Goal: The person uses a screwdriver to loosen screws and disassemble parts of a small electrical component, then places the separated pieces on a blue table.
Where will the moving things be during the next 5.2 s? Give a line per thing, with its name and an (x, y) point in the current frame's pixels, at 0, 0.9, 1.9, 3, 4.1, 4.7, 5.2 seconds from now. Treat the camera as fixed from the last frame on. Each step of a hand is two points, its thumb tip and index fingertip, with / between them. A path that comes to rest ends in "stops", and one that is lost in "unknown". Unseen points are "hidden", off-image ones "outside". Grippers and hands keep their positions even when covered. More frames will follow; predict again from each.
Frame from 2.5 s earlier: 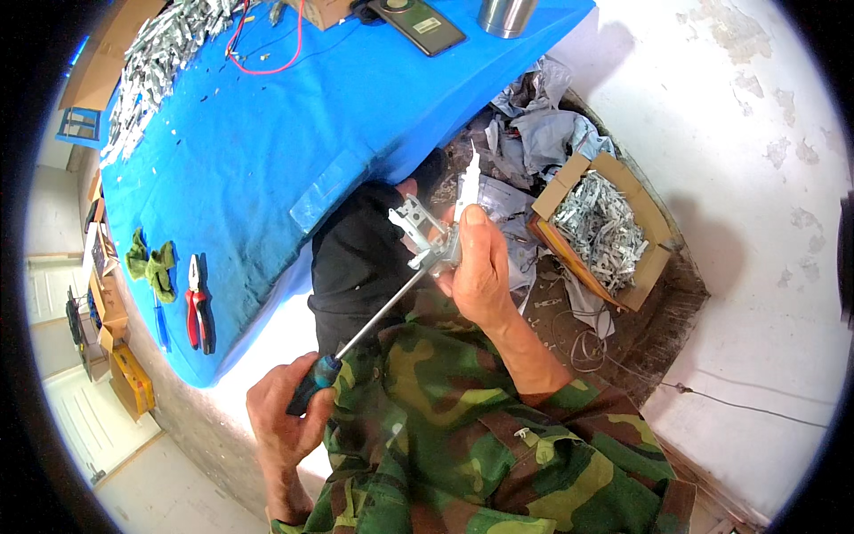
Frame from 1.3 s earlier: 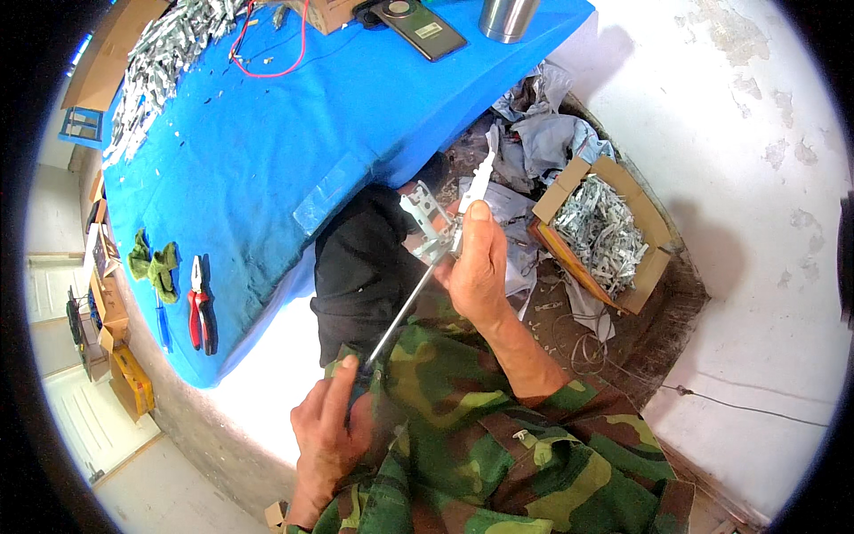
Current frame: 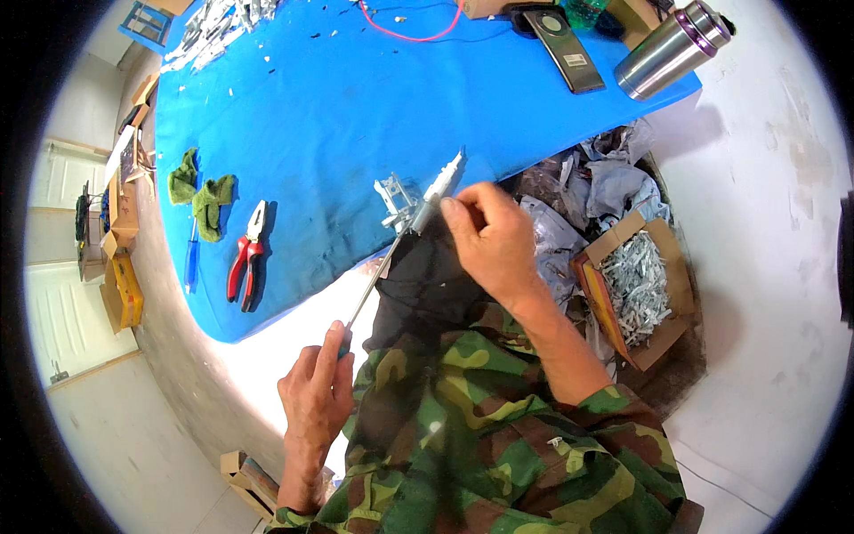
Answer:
screwdriver with teal and black handle: (358, 312) (355, 304) (358, 306) (367, 290) (339, 302) (348, 310) (342, 303)
slim metal and white electrical component: (439, 191) (425, 206) (426, 207) (423, 214) stops
left hand: (345, 360)/(337, 323) (339, 353)/(332, 314) (338, 343)/(336, 314) (343, 322)/(352, 305) (316, 339)/(313, 309) (322, 337)/(332, 324) (320, 340)/(317, 308)
right hand: (444, 204)/(458, 209) (430, 218)/(427, 186) (430, 218)/(429, 184) (427, 224)/(426, 193) (424, 230)/(425, 200) stops

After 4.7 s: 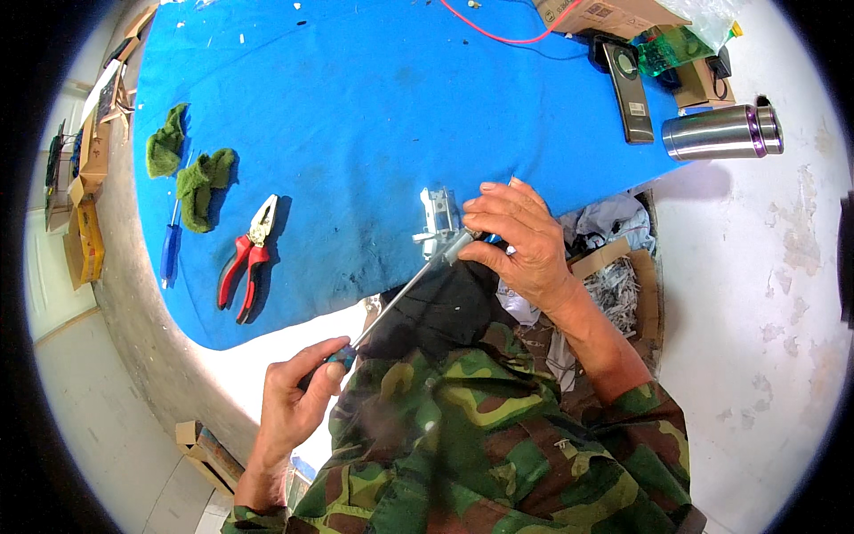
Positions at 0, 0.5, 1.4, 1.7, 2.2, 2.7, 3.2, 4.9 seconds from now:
screwdriver with teal and black handle: (367, 332) (357, 321) (347, 333) (321, 337) (326, 369) (318, 367) (285, 367) (285, 347)
small metal bracket: (438, 219) (438, 218) (440, 213) (450, 214) (395, 282) (391, 277) (371, 277) (370, 270)
slim metal and white electrical component: (462, 243) (459, 245) (462, 239) (464, 245) (436, 297) (419, 261) (383, 247) (374, 239)
left hand: (340, 364)/(344, 343) (330, 360)/(331, 327) (322, 370)/(321, 341) (303, 381)/(300, 350) (319, 416)/(299, 380) (296, 415)/(282, 396) (260, 423)/(240, 418) (239, 397)/(215, 402)
right hand: (461, 253)/(472, 224) (461, 254)/(472, 227) (473, 246)/(472, 221) (472, 256)/(477, 235) (442, 273)/(421, 273) (427, 278)/(417, 277) (407, 260)/(405, 246) (398, 250)/(394, 235)

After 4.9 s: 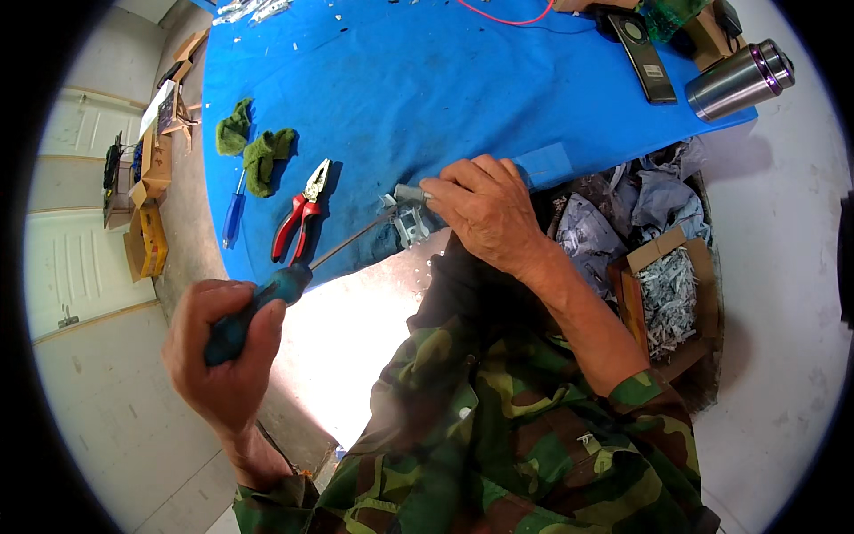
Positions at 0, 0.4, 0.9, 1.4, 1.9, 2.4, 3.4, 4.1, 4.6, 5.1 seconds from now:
screwdriver with teal and black handle: (318, 262) (313, 244) (297, 234) (289, 225) (299, 245) (304, 253) (327, 287) (327, 288) (325, 282) (322, 298)
small metal bracket: (410, 223) (411, 226) (412, 221) (419, 227) (417, 230) (418, 230) (423, 236) (425, 233) (422, 233) (403, 244)
slim metal and white electrical component: (414, 195) (411, 198) (411, 194) (412, 198) (413, 201) (414, 202) (421, 210) (419, 204) (418, 205) (398, 216)
left hand: (268, 307)/(244, 298) (260, 272)/(233, 264) (232, 245)/(216, 249) (219, 211)/(217, 228) (240, 257)/(230, 257) (262, 288)/(267, 258) (295, 331)/(296, 291) (297, 327)/(295, 298) (297, 325)/(294, 287) (294, 341)/(292, 297)
right hand: (436, 206)/(431, 191) (435, 206)/(428, 195) (437, 201)/(429, 193) (443, 205)/(428, 194) (443, 208)/(429, 196) (437, 211)/(431, 198) (457, 217)/(435, 202) (448, 210)/(434, 201) (451, 213)/(436, 201) (448, 221)/(434, 211)

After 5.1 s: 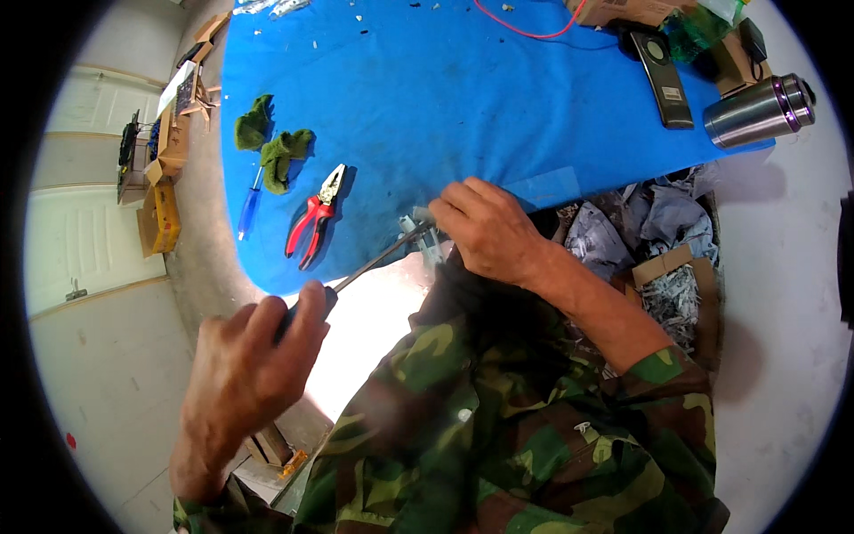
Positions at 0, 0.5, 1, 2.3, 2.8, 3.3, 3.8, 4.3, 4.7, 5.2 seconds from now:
screwdriver with teal and black handle: (343, 284) (370, 288) (371, 279) (379, 269) (376, 276) (389, 272) (378, 289) (389, 332) (401, 340) (439, 336)
small metal bracket: (424, 240) (437, 229) (434, 228) (432, 221) (436, 220) (436, 220) (438, 223) (440, 265) (475, 256) (520, 255)
slim metal and white electrical component: (423, 214) (440, 200) (438, 198) (439, 194) (443, 191) (443, 193) (450, 199) (467, 277) (498, 285) (525, 294)
left hand: (312, 319)/(316, 281) (346, 334)/(346, 297) (332, 324)/(341, 285) (329, 320)/(358, 278) (348, 316)/(358, 289) (345, 326)/(366, 283) (356, 333)/(362, 304) (368, 366)/(361, 344) (378, 375)/(368, 353) (403, 366)/(401, 351)
right hand: (470, 224)/(457, 214) (474, 219)/(461, 204) (473, 219)/(462, 207) (472, 217)/(465, 209) (470, 208)/(467, 206) (474, 215)/(467, 209) (469, 214)/(472, 215) (465, 268)/(459, 253) (505, 274)/(496, 252) (539, 288)/(542, 260)

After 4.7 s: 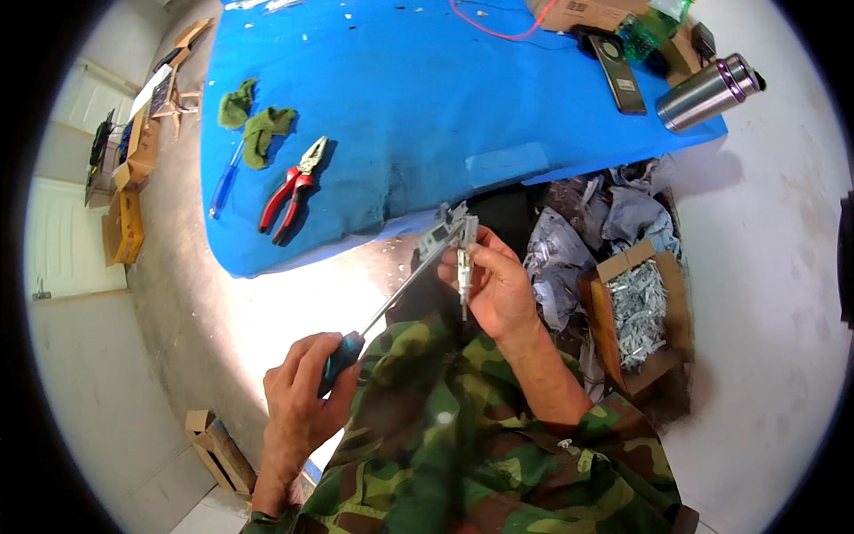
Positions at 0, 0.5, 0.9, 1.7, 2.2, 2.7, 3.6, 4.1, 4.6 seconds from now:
screwdriver with teal and black handle: (372, 322) (419, 315) (416, 309) (424, 318) (423, 323) (422, 322) (467, 322) (469, 325) (452, 316)
small metal bracket: (439, 235) (484, 226) (476, 223) (478, 225) (476, 224) (476, 226) (516, 237) (523, 235) (538, 237)
slim metal and white electrical component: (464, 262) (494, 266) (486, 260) (486, 258) (486, 254) (488, 252) (531, 264) (534, 266) (545, 276)
left hand: (351, 367)/(338, 337) (376, 355)/(374, 333) (370, 356)/(368, 327) (380, 370)/(383, 336) (380, 371)/(383, 338) (383, 372)/(382, 339) (433, 367)/(431, 333) (439, 368)/(436, 332) (421, 356)/(417, 319)
right hand: (471, 248)/(459, 230) (507, 257)/(505, 231) (502, 249)/(496, 228) (501, 251)/(496, 228) (498, 252)/(496, 226) (496, 254)/(496, 227) (545, 253)/(530, 240) (549, 256)/(536, 238) (561, 258)/(546, 248)

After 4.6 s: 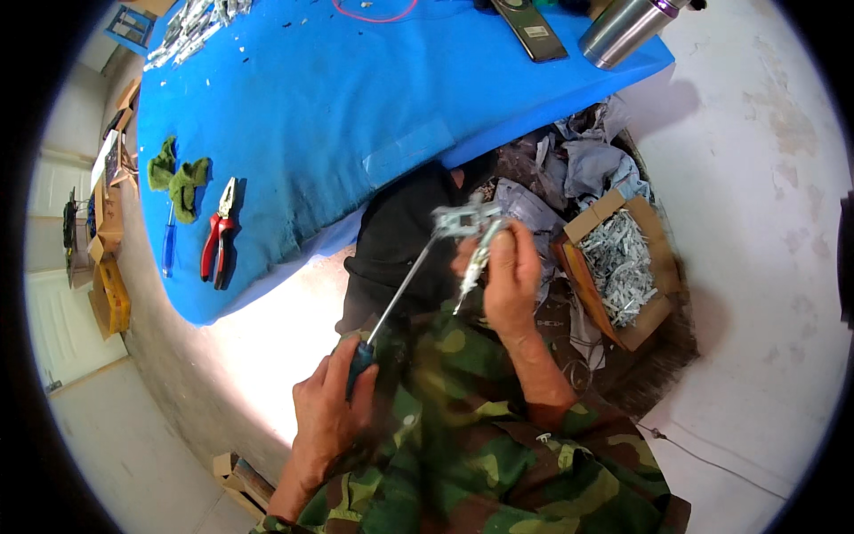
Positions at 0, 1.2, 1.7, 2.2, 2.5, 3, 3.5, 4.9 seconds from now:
screwdriver with teal and black handle: (379, 326) (265, 185) stops
small metal bracket: (462, 220) (378, 272) (393, 276) (401, 274) (404, 281) (412, 292) (412, 271) (412, 271)
slim metal and white electrical component: (479, 260) (412, 285) (417, 280) (426, 276) (429, 276) (437, 274) (426, 264) (424, 264)
left hand: (368, 368)/(353, 333) (394, 295)/(386, 255) (416, 304)/(390, 262) (420, 296)/(398, 261) (419, 299)/(401, 267) (429, 300)/(414, 277) (410, 284)/(410, 279) (410, 287)/(397, 285)
right hand: (491, 238)/(475, 229) (420, 287)/(406, 258) (417, 296)/(406, 267) (423, 293)/(415, 268) (425, 292)/(419, 269) (433, 289)/(426, 254) (431, 279)/(421, 276) (434, 269)/(423, 276)

